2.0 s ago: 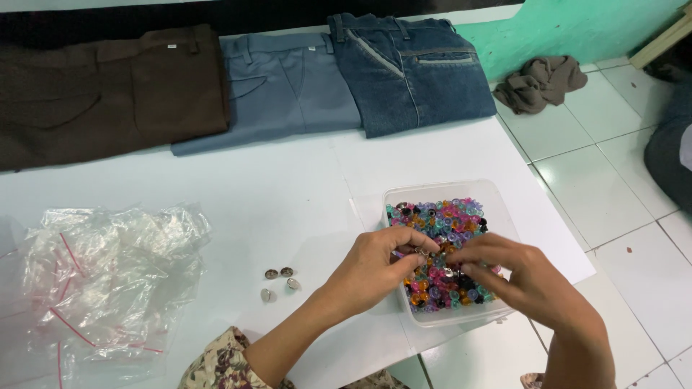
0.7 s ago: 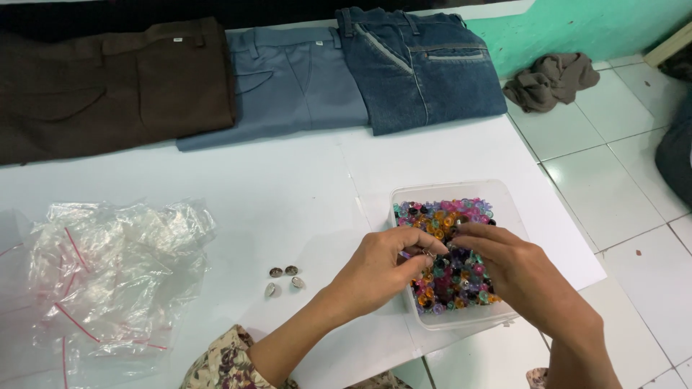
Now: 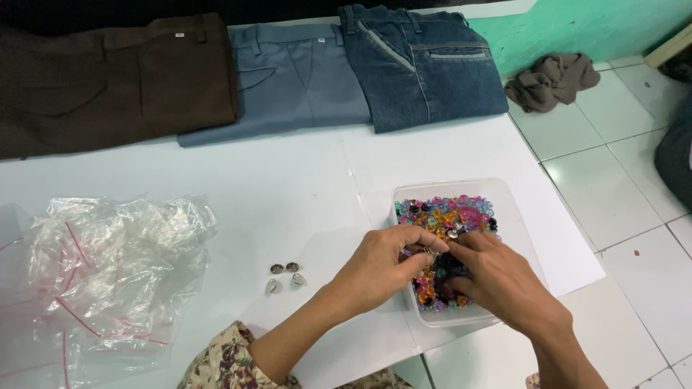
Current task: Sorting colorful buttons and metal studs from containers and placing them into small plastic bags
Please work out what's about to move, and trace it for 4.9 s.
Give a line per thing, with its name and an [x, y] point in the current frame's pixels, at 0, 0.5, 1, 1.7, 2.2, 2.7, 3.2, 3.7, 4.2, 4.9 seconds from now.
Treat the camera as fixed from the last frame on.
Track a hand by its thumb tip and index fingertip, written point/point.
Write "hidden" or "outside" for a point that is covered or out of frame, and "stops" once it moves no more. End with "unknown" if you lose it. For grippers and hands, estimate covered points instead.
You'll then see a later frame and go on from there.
silver metal stud: [430, 252] [430, 253] [429, 252] [416, 232] [400, 240] [280, 300] [278, 300] hidden hidden [269, 301]
silver metal stud: hidden hidden hidden hidden hidden [369, 306] [292, 298] hidden hidden [291, 291]
left hand: [429, 256]/[445, 251] [427, 258]/[446, 253] [425, 258]/[441, 249] [405, 235]/[421, 224] [391, 248]/[407, 236] [273, 309]/[287, 293] [271, 310]/[284, 291] [344, 277]/[355, 265] [398, 234]/[418, 233] [426, 239]/[431, 238]
right hand: [451, 284]/[449, 254] [458, 290]/[422, 235] [458, 241]/[445, 214] [437, 251]/[430, 236] [429, 254]/[424, 242] [370, 322]/[373, 310] [296, 301]/[298, 296] [394, 291]/[390, 275] [472, 243]/[462, 233] [451, 267]/[445, 257]

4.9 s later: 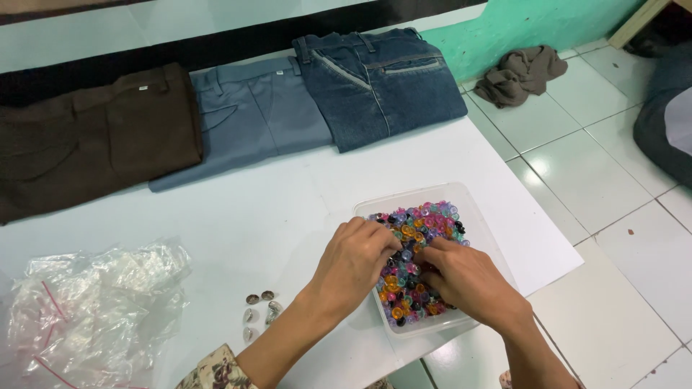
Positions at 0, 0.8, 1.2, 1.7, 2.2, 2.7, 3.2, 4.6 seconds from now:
silver metal stud: hidden [309, 301] [244, 344] [255, 353] [251, 342] [255, 339] stops
silver metal stud: hidden hidden hidden [393, 274] [259, 337] [267, 333] [275, 328] [275, 328]
left hand: [391, 249]/[395, 248] [305, 306]/[313, 299] [236, 356]/[244, 338] [250, 361]/[252, 351] [251, 348]/[246, 338] [274, 348]/[280, 338] [419, 273]/[428, 262] [407, 259]/[418, 247]
right hand: [425, 273]/[418, 264] [413, 284]/[411, 280] [409, 283]/[411, 281] [398, 278]/[399, 260] [269, 336]/[268, 324] [373, 341]/[362, 324] [441, 261]/[437, 258] [431, 264]/[428, 254]

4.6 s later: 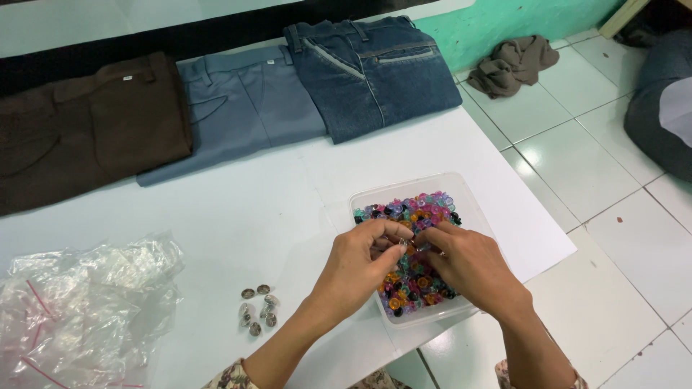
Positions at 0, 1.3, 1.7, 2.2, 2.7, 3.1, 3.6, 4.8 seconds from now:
right hand: [426, 254]/[422, 244] [427, 268]/[398, 262] [419, 270]/[398, 270] [424, 257]/[408, 248] [419, 275]/[402, 277] [416, 270]/[398, 262] [421, 288]/[405, 284] [404, 303]/[383, 285]

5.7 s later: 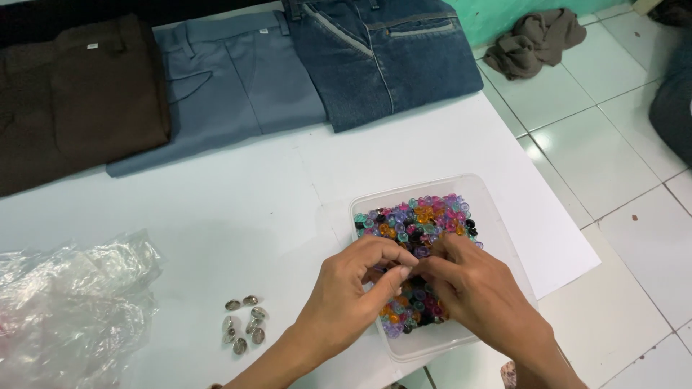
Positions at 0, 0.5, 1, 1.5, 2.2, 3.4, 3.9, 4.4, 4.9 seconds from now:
silver metal stud: [409, 268] [412, 273] [414, 275] [416, 279] [418, 284] [340, 283] [239, 353] [256, 356] [250, 355]
silver metal stud: hidden hidden hidden hidden hidden hidden hidden [302, 358] [266, 329]
left hand: [403, 270]/[416, 266] [404, 271]/[415, 267] [402, 269]/[415, 263] [401, 267]/[413, 260] [401, 265]/[412, 259] [299, 302]/[311, 298] outside/[198, 381] outside/[219, 379] outside
right hand: [434, 272]/[421, 273] [431, 275]/[419, 279] [428, 287]/[406, 296] [438, 286]/[423, 301] [477, 294]/[458, 285] [438, 296]/[444, 286] [461, 285]/[468, 281] [285, 380]/[287, 369] [246, 351]/[239, 342]

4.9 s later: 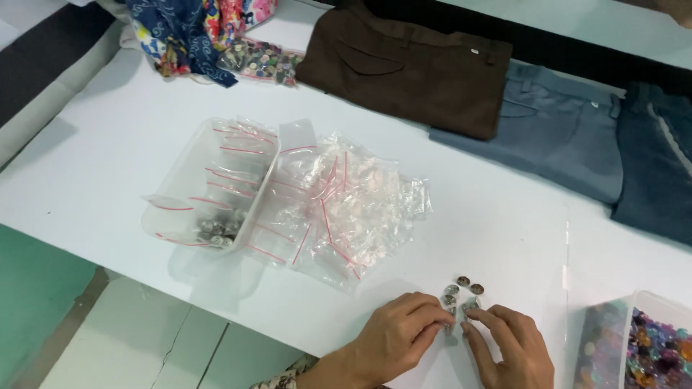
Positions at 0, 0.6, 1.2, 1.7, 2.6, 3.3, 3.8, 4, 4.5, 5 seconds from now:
small clear zip bag with red seal: hidden [332, 252] [389, 251] [479, 264] [479, 256] [474, 251] [471, 244] [472, 246] [473, 251] [473, 254]
round dark metal stud: [477, 289] [477, 289] [477, 289] [477, 289] [477, 289] [477, 289] [473, 283] [466, 280] [504, 255] hidden
left hand: [438, 320]/[451, 319] [331, 307]/[345, 301] [334, 303]/[353, 298] [484, 256]/[483, 244] [480, 255]/[470, 252] [483, 277]/[492, 237] [480, 267]/[485, 230] [480, 269]/[486, 231] [482, 277]/[492, 238] [482, 280]/[493, 241]
right hand: [468, 322]/[471, 312] [319, 255]/[339, 226] [412, 249]/[400, 237] [502, 264]/[490, 254] [477, 264]/[481, 260] [503, 274]/[505, 252] [471, 283]/[467, 271] [476, 283]/[466, 282] [514, 263]/[517, 256] [510, 264]/[510, 255]

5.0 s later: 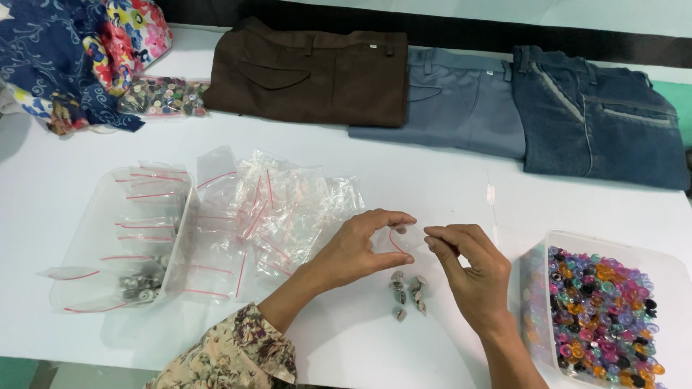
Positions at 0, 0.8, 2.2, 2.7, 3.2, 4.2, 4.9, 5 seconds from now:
silver metal stud: [397, 277] [397, 277] [431, 236] [418, 240] hidden hidden hidden hidden
silver metal stud: [417, 282] [417, 282] [417, 282] [417, 282] [417, 282] [412, 281] [425, 246] [425, 245]
left hand: [411, 262]/[415, 222] [414, 268]/[419, 227] [410, 260]/[412, 220] [410, 261]/[414, 222] [411, 262]/[415, 223] [404, 249]/[406, 212] [411, 263]/[416, 226] [411, 264]/[416, 226]
right hand: [432, 240]/[430, 232] [443, 238]/[438, 228] [435, 242]/[429, 230] [427, 246]/[419, 231] [424, 248]/[418, 234] [416, 283]/[405, 285] [428, 251]/[420, 237] [428, 252]/[419, 238]

